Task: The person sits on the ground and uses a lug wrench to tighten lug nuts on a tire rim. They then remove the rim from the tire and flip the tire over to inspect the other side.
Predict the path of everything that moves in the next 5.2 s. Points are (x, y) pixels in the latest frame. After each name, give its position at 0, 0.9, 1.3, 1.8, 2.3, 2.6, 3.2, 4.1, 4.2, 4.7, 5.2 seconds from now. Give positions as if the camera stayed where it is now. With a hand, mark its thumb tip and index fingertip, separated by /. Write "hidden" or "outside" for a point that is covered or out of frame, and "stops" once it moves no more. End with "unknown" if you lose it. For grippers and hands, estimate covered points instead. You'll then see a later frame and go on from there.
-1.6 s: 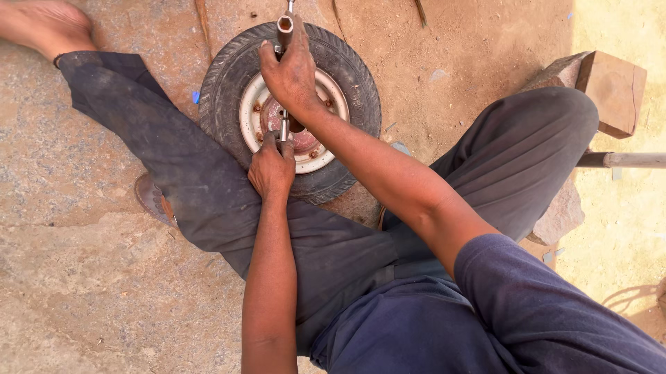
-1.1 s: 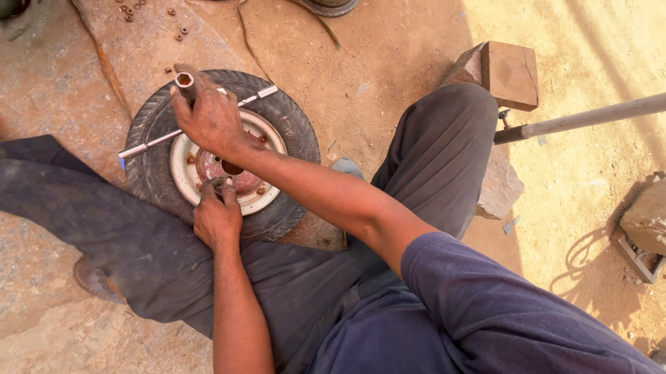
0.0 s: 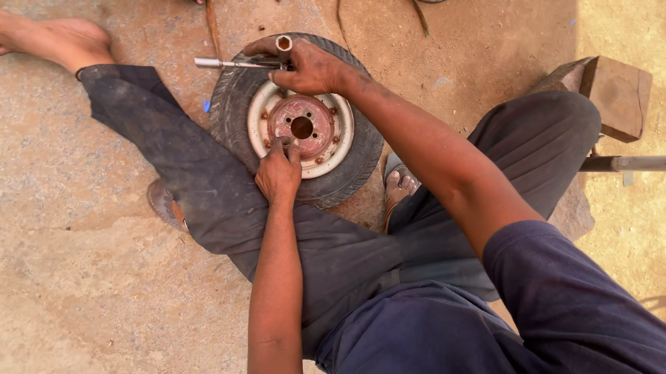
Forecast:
metal cross lug wrench: (283, 64) (399, 54) (414, 95) (404, 104) stops
left hand: (295, 143)/(286, 141) (293, 142)/(285, 142) (312, 144)/(303, 129) (319, 119)/(316, 111) (289, 143)/(280, 148) (287, 152)/(289, 152) (288, 154)/(286, 155) (290, 160)/(284, 157) (288, 159)/(284, 157) (289, 158)/(284, 154) (284, 151)/(283, 152)
right hand: (272, 75)/(245, 50) (405, 36)/(405, 33) (433, 85)/(430, 95) (329, 109)/(326, 101) (324, 112)/(310, 98) (326, 115)/(306, 99) (323, 113)/(304, 96) (323, 113)/(295, 95) (322, 113)/(295, 95) (318, 125)/(288, 89) (361, 173)/(316, 134)

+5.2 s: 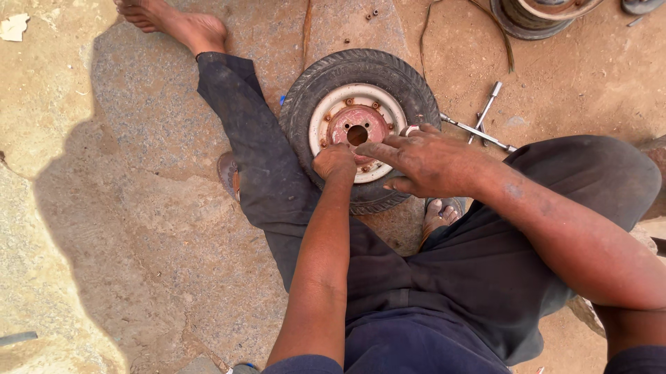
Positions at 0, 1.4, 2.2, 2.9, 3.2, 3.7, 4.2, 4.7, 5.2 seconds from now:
handful of rusty nuts: hidden hidden (410, 75) (409, 82) (407, 80) (396, 94) (395, 96) (399, 99) (405, 94)
left hand: (339, 154)/(339, 154) (422, 74)/(416, 63) (366, 107)/(356, 103) (398, 87)/(383, 73) (376, 99)/(361, 95) (373, 114)/(363, 101) (380, 115)/(364, 100) (383, 117)/(364, 98) (374, 113)/(362, 97)
right hand: (389, 191)/(357, 146) (402, 49)/(387, 65) (409, 40)/(398, 63) (418, 45)/(394, 64) (409, 48)/(397, 63) (389, 60)/(383, 73) (389, 63)/(382, 78) (393, 67)/(386, 81) (404, 64)/(396, 75)

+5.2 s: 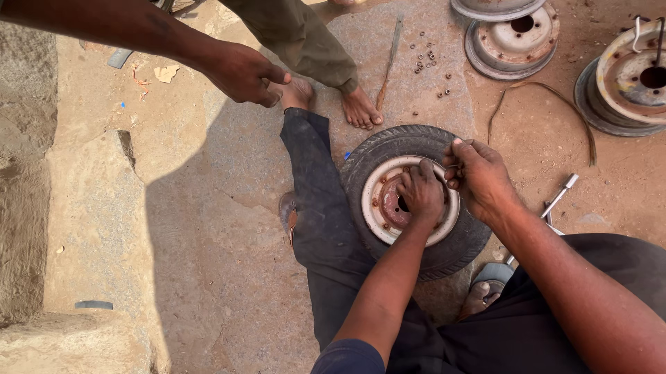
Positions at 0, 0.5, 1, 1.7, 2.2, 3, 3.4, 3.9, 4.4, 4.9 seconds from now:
handful of rusty nuts: (457, 171) (466, 166) (473, 166) (451, 161) hidden hidden hidden hidden hidden (438, 160)
left hand: (436, 180)/(425, 163) (440, 179)/(425, 160) (440, 175)/(427, 165) (446, 194)/(438, 185) (478, 189)/(471, 166) (476, 196)/(474, 169) (453, 181)/(447, 172) (444, 178)/(445, 169) (443, 155)/(436, 139) (403, 160)/(386, 158)
right hand: (458, 144)/(450, 153) (466, 139)/(458, 147) (472, 140)/(464, 148) (447, 129)/(441, 144) (476, 117)/(463, 128) (506, 131)/(486, 136) (480, 122)/(471, 137) (459, 126)/(452, 139) (473, 122)/(462, 139) (433, 132)/(427, 147)

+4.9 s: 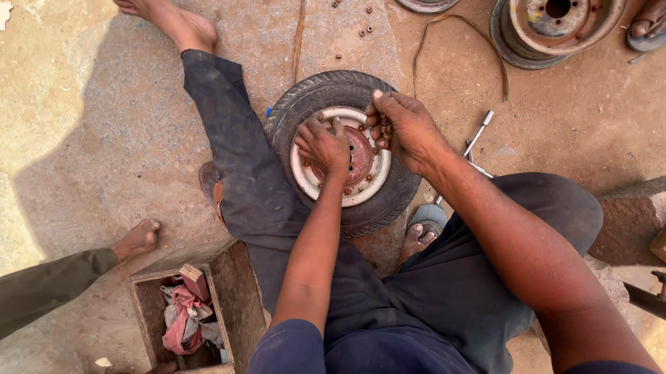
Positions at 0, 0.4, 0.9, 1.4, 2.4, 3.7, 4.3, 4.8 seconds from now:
handful of rusty nuts: (385, 127) (378, 130) (370, 134) (371, 132) hidden hidden hidden (384, 122)
left hand: (338, 122)/(319, 121) (335, 122)/(320, 123) (333, 123)/(322, 125) (334, 124)/(324, 124) (348, 114)/(330, 123) (343, 115)/(328, 125) (339, 118)/(325, 126) (373, 118)/(360, 112)
right hand: (379, 93)/(372, 112) (371, 95)/(367, 113) (362, 102)/(357, 118) (364, 101)/(360, 118) (351, 95)/(347, 114) (349, 99)/(346, 118) (354, 96)/(352, 115) (390, 83)/(371, 107)

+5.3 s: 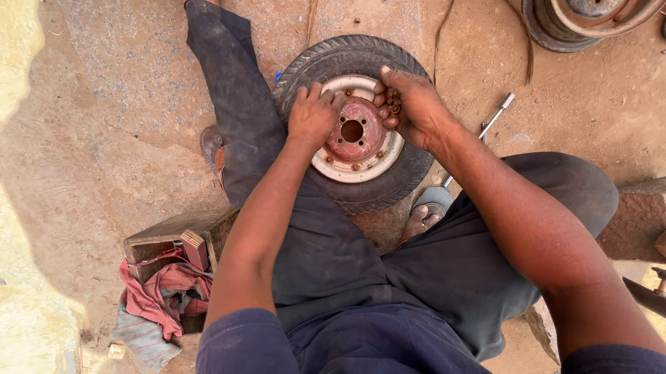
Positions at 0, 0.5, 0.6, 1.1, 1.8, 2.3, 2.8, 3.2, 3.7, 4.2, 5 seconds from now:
left hand: (332, 110)/(338, 97) (337, 121)/(337, 110) (334, 120)/(335, 112) (334, 111)/(344, 100) (373, 150)/(382, 144) (380, 146)/(383, 143) (381, 149)/(387, 144) (384, 149)/(390, 146) (379, 151)/(393, 150) (381, 152)/(392, 148) (384, 155)/(390, 151)

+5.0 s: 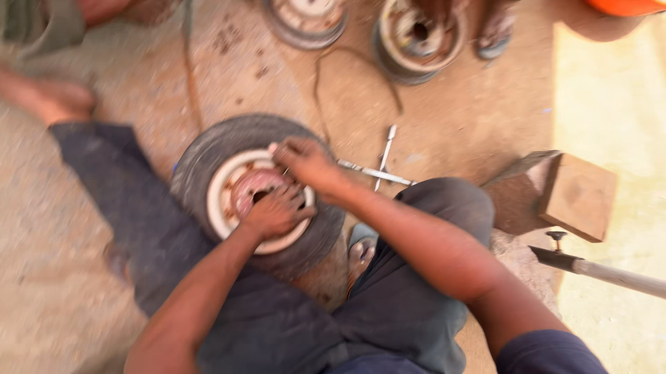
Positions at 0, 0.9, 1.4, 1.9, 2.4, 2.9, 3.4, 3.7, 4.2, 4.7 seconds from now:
handful of rusty nuts: (288, 168) (292, 183) (298, 176) (294, 178) (295, 173) hidden hidden hidden hidden hidden
left hand: (305, 218)/(310, 211) (304, 217)/(313, 209) (316, 208)/(331, 197) (314, 207)/(316, 198) (318, 206)/(321, 198) (311, 205)/(308, 191) (311, 222)/(302, 210) (307, 218)/(296, 208) (307, 213)/(287, 211) (296, 210)/(279, 213)
right hand: (272, 149)/(275, 160) (270, 155)/(277, 171) (278, 153)/(279, 164) (273, 155)/(275, 163) (274, 152)/(275, 161) (291, 178)/(287, 180) (308, 190)/(306, 188) (307, 195)/(312, 197) (309, 202)/(317, 205) (309, 200)/(302, 199)

